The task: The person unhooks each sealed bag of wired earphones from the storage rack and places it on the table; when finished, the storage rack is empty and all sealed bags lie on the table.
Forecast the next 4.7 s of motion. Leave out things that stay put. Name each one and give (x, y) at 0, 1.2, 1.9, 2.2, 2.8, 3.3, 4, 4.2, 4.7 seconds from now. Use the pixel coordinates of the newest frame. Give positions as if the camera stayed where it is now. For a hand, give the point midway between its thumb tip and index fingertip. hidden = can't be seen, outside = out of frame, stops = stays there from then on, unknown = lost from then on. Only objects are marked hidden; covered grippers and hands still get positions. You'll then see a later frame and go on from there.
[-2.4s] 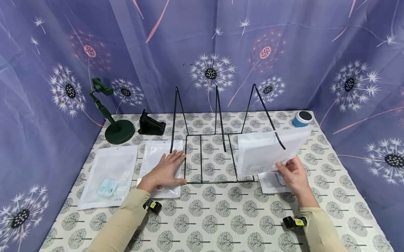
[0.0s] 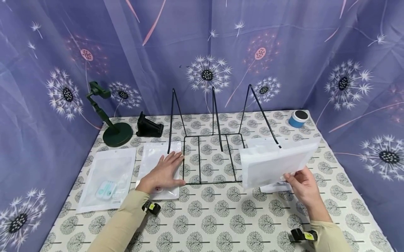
white sealed bag of wired earphones: (278, 163) (300, 166) (330, 157) (339, 154) (344, 153) (343, 152) (330, 153) (327, 154) (320, 157)
right hand: (288, 169) (308, 174) unknown

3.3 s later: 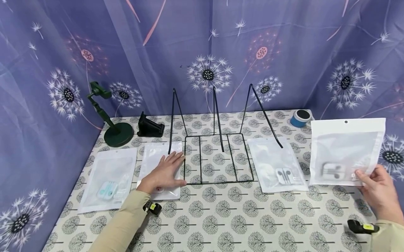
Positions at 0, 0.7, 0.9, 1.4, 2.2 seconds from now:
white sealed bag of wired earphones: (346, 152) (332, 153) (330, 154) (322, 157) hidden
right hand: (361, 169) (352, 168) (349, 168) (347, 165) unknown

